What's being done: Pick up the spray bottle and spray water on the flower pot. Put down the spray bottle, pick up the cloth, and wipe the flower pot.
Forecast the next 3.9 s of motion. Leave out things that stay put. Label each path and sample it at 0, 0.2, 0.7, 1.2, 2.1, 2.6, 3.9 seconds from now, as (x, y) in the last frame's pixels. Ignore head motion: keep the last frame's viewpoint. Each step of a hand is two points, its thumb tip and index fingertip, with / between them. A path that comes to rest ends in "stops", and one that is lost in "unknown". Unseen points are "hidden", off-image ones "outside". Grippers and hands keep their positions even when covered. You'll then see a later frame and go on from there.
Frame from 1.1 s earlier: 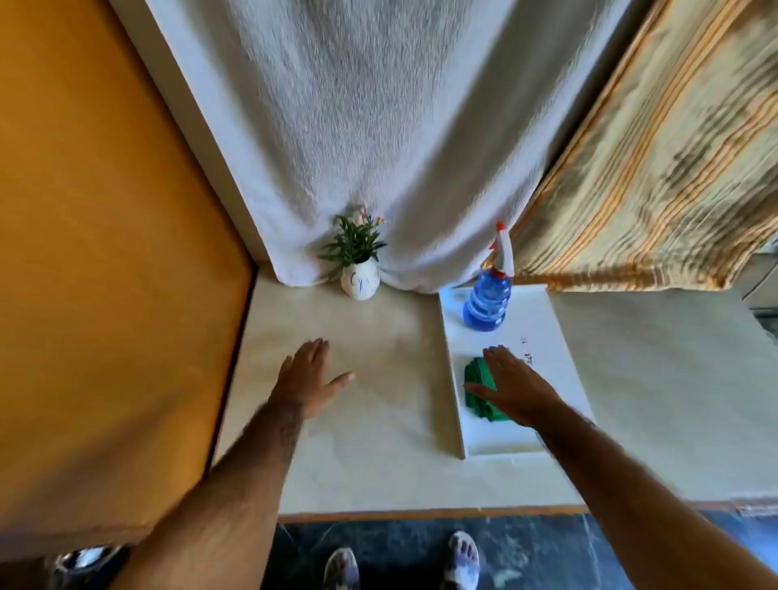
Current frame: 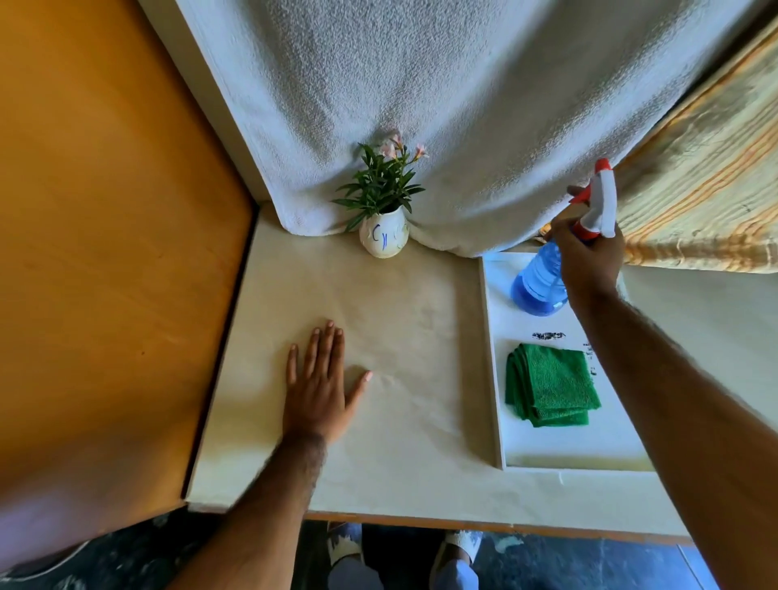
blue spray bottle: (557, 262) (536, 267) (425, 338) (427, 335) (518, 253) (550, 263) (557, 259)
folded green cloth: (551, 384) (551, 384) (551, 384) (551, 384) (551, 384) (551, 384) (489, 351)
right hand: (560, 229)/(567, 207) (527, 222)/(529, 210) (376, 272)/(398, 291) (378, 275)/(397, 287) (519, 210)/(521, 191) (541, 226)/(555, 226) (519, 366)/(499, 331)

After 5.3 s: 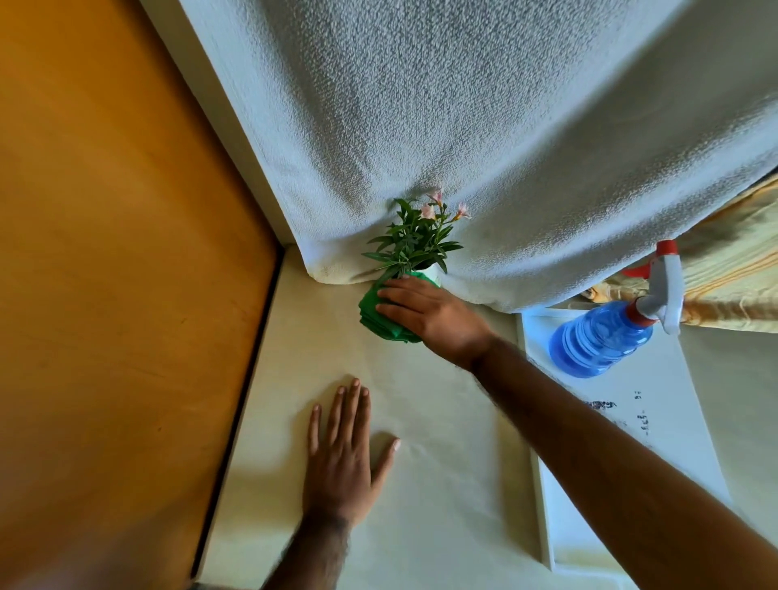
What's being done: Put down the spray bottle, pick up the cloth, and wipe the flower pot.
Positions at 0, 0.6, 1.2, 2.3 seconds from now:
folded green cloth: (391, 309) (391, 311) (396, 321) (533, 399)
right hand: (401, 312)/(384, 302) (397, 310)/(385, 308) (404, 328)/(388, 321) (576, 424)/(538, 370)

